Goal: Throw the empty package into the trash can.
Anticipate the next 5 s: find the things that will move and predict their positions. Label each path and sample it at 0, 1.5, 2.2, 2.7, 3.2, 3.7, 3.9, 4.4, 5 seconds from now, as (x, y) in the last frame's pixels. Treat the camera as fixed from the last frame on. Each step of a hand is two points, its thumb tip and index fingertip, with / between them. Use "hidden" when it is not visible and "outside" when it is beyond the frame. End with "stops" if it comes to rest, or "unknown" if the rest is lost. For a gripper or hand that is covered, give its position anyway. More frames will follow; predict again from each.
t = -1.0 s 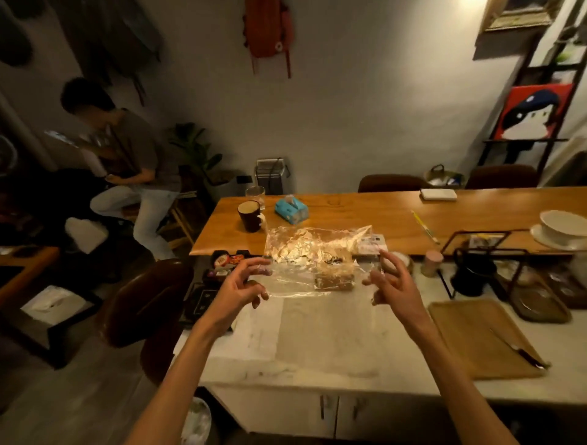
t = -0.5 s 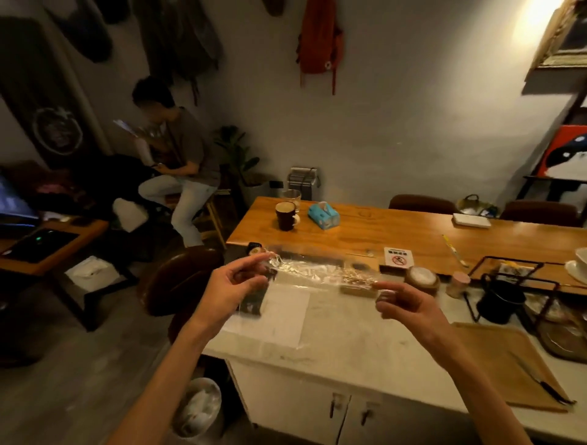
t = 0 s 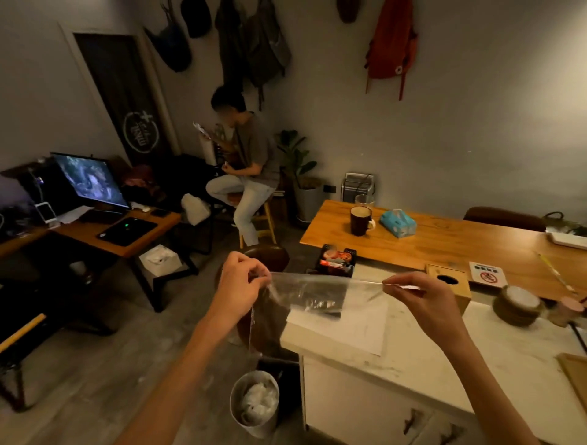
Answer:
clear empty plastic bag: (319, 307) (201, 321) (186, 335) (169, 313) (180, 334) (191, 343) (195, 341) (211, 383) (249, 391)
left hand: (269, 277)/(270, 274) (176, 318)/(185, 305) (133, 300)/(157, 292) (159, 311)/(160, 300) (162, 336)/(171, 328) (175, 354)/(187, 335) (177, 348)/(186, 332) (209, 375)/(209, 378) (217, 394)/(225, 383)
right hand: (386, 292)/(384, 282) (226, 316)/(222, 299) (211, 297)/(207, 298) (180, 288)/(220, 266) (190, 343)/(191, 336) (200, 327)/(197, 328) (210, 334)/(197, 325) (211, 375)/(214, 372) (257, 386)/(256, 379)

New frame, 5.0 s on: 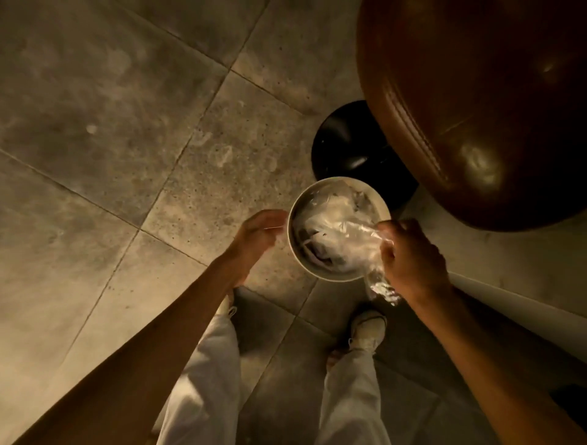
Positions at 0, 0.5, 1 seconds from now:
clear empty plastic bag: (360, 250) (335, 221) (328, 228)
left hand: (277, 239)/(292, 216) (320, 230)/(296, 194) (309, 252)/(300, 205)
right hand: (384, 246)/(378, 224) (309, 265)/(325, 225) (318, 253)/(325, 228)

